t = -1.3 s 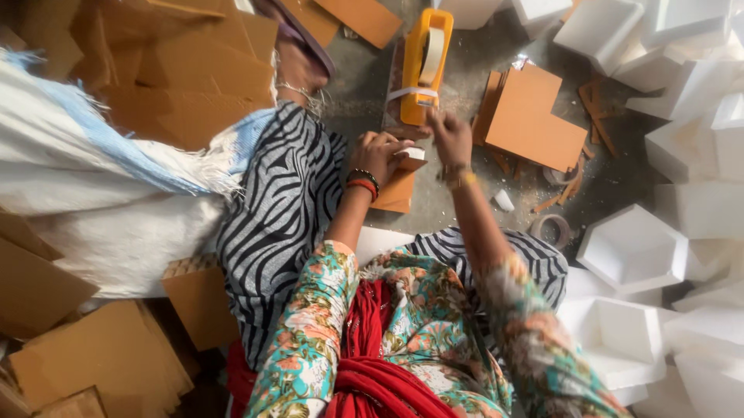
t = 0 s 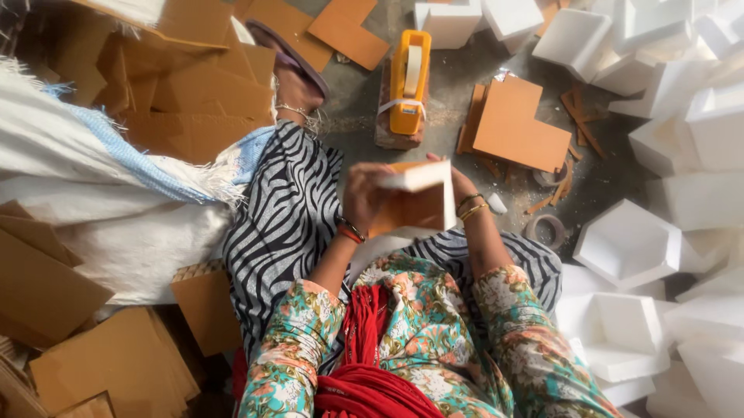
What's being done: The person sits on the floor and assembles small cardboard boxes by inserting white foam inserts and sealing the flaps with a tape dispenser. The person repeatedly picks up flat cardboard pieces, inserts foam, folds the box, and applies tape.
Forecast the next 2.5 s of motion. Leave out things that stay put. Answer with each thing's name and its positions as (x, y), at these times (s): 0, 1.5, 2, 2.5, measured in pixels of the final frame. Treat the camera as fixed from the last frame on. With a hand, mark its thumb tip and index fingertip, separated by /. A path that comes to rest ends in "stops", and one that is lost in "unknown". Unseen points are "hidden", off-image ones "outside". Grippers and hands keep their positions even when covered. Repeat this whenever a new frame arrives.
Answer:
brown cardboard box with white foam insert: (413, 201) (418, 194) (417, 201) (434, 274)
left hand: (392, 190)/(390, 173) (409, 180)/(398, 156) (422, 203)/(422, 168) (434, 308)/(441, 267)
right hand: (439, 162)/(427, 159) (416, 135)/(422, 139) (451, 141)/(430, 147) (419, 206)/(406, 195)

